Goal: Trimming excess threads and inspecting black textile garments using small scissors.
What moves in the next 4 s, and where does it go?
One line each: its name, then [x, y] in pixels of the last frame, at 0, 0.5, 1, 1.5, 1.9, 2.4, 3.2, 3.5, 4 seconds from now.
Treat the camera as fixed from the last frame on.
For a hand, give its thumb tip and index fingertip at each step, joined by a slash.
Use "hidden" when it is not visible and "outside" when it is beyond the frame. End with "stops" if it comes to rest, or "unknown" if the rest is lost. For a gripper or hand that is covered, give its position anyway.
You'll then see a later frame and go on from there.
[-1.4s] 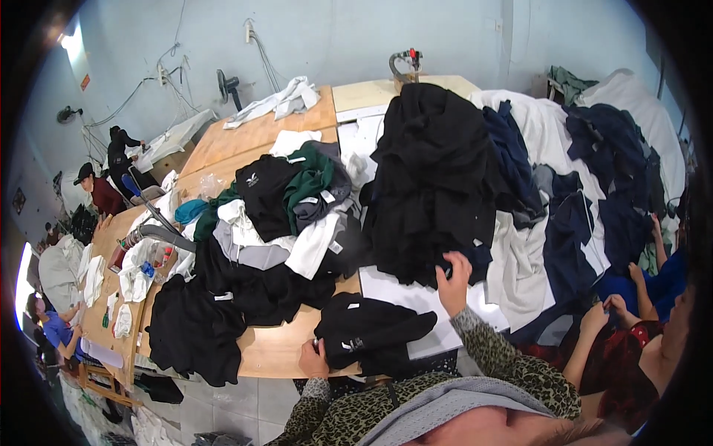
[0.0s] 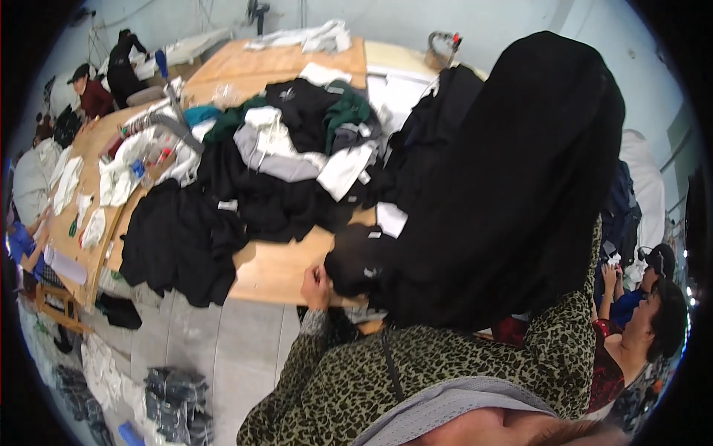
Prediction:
black garment: [513, 190] [385, 251] [392, 255] [392, 255] [398, 251] [401, 255] stops
small metal thread scissors: [316, 275] [299, 285] [281, 295] [301, 280] [320, 265] [346, 245] [350, 259] [346, 254] [373, 244]
left hand: [323, 266]/[318, 267] [312, 270]/[310, 261] [291, 291]/[291, 292] [363, 251]/[356, 249] [386, 296]/[386, 288] [353, 247]/[351, 242] [365, 255]/[364, 257] [361, 249]/[360, 252] [393, 240]/[391, 239]
right hand: [590, 117]/[577, 104] [470, 202]/[475, 182] [410, 291]/[409, 283] [415, 290]/[408, 283] [412, 275]/[403, 275] [415, 280]/[413, 273] [445, 262]/[431, 259] [438, 261]/[425, 257] [398, 275]/[421, 230]

